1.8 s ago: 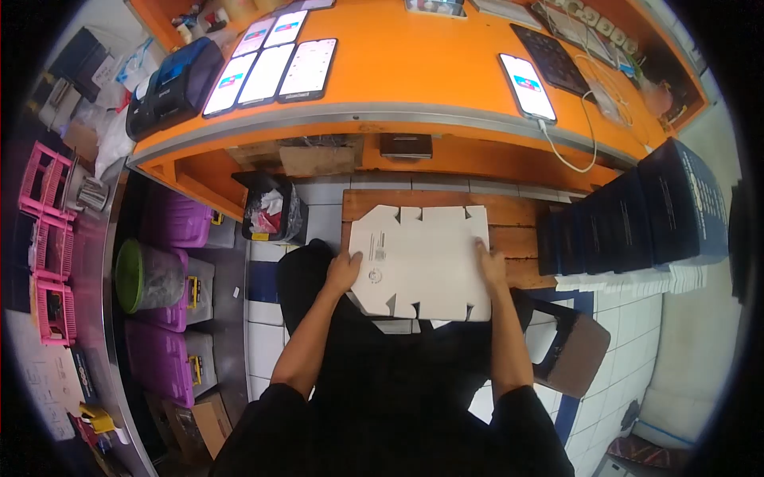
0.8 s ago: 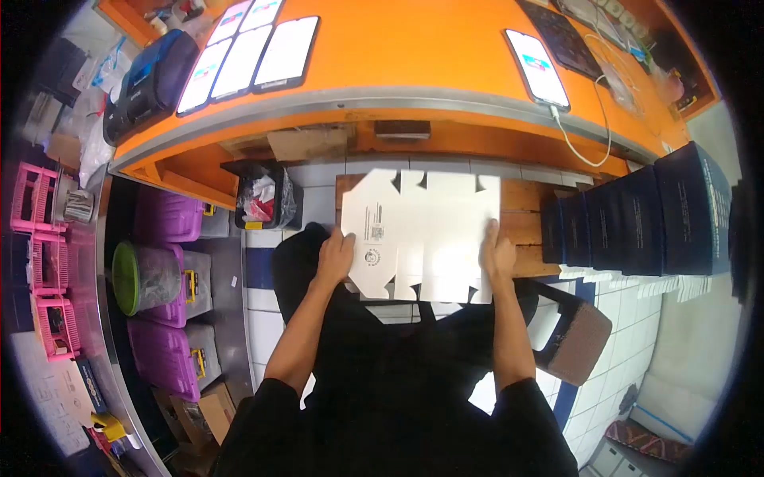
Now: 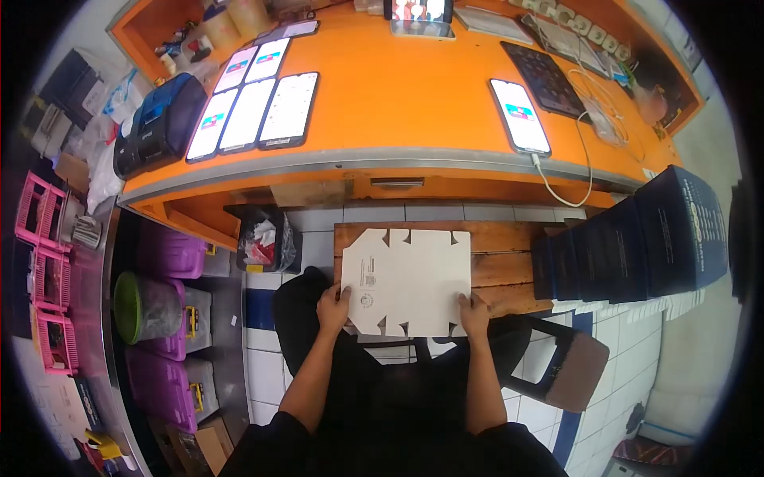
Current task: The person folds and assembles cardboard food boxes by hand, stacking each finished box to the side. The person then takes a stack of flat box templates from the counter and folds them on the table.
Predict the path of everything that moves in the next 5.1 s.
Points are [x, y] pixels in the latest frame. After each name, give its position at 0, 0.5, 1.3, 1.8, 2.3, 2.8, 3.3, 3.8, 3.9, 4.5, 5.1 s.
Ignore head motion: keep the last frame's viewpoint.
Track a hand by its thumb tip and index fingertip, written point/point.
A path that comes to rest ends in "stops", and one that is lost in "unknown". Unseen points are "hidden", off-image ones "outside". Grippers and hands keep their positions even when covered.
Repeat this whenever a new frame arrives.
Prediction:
stack of flat white cardboard box templates: [407, 281] [408, 282] [434, 344] [397, 330] [428, 306] [419, 298] [419, 280] [412, 283] stops
left hand: [347, 289]/[341, 284] [351, 280]/[343, 282] [417, 340]/[417, 331] [302, 350]/[282, 318] [364, 319]/[359, 298] [368, 304]/[361, 296] [371, 288]/[353, 278] [369, 288]/[346, 279] [366, 286]/[345, 277] [360, 289]/[351, 284] [351, 278]/[346, 272]
right hand: [463, 297]/[467, 297] [465, 285]/[465, 291] [451, 381]/[491, 321] [420, 342]/[422, 319] [512, 340]/[521, 310] [476, 316]/[480, 303] [471, 296]/[482, 281] [463, 289]/[471, 281] [467, 292]/[472, 285] [469, 293]/[472, 292] [470, 305]/[468, 290]

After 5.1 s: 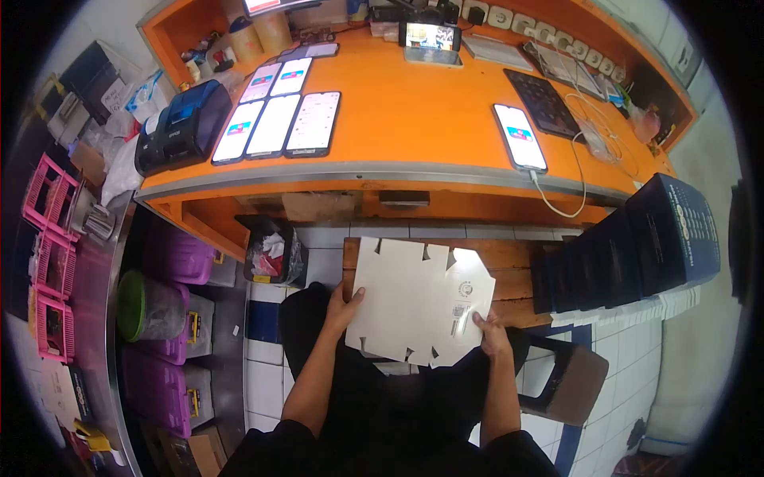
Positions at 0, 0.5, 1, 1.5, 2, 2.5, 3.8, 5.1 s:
thin bundle of white and blue box templates: [418, 301] [424, 309] [422, 301] [421, 307] [421, 297] [423, 299] [424, 296] [422, 316]
left hand: [360, 287]/[354, 282] [368, 303]/[365, 290] [374, 310]/[368, 298] [367, 304]/[367, 293] [372, 305]/[366, 301] [376, 310]/[374, 307] [364, 302]/[364, 285] [362, 315]/[360, 294]
right hand: [473, 314]/[471, 301] [486, 316]/[486, 308] [476, 303]/[479, 293] [483, 308]/[487, 295] [460, 309]/[491, 287] [411, 340]/[407, 327] [483, 313]/[487, 295] [475, 323]/[479, 314]

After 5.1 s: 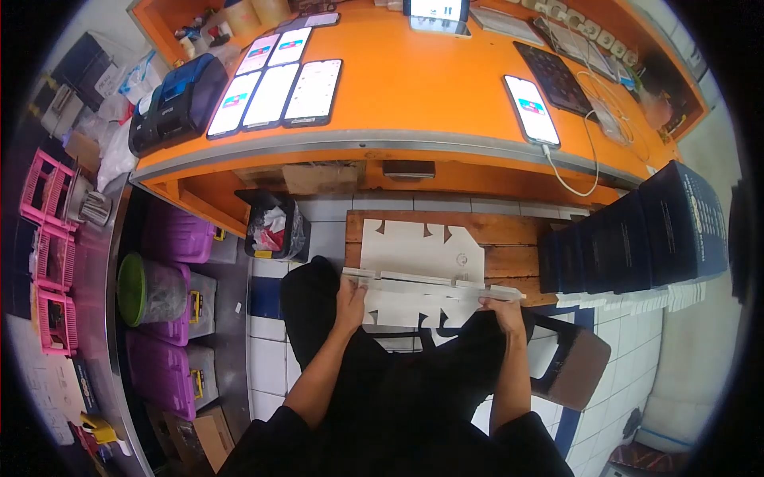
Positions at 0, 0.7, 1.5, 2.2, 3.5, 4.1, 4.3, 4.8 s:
thin bundle of white and blue box templates: [427, 292] [431, 263] [428, 271] [424, 268] [428, 269] [427, 267] [427, 267] [465, 266]
left hand: [365, 291]/[363, 269] [373, 274]/[368, 272] [375, 279]/[376, 282] [384, 318]/[376, 292] [380, 308]/[377, 300] [383, 308]/[380, 301] [383, 310]/[379, 303] [454, 312]/[455, 312]
right hand: [481, 301]/[486, 292] [481, 274]/[486, 266] [416, 316]/[414, 301] [417, 306]/[416, 296] [442, 317]/[441, 306] [439, 302]/[437, 297] [441, 306]/[438, 299] [434, 350]/[473, 320]

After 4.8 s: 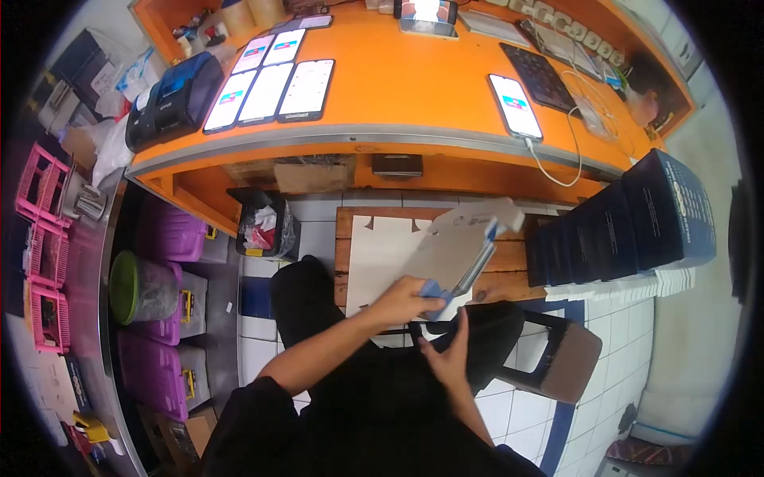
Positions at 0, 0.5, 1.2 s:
thin bundle of white and blue box templates: [452, 255] [469, 278] [418, 282]
left hand: [443, 300]/[444, 300] [379, 284]/[352, 246] [346, 277]/[345, 270]
right hand: [424, 340]/[462, 310] [512, 328]/[521, 315] [458, 287]/[462, 282]

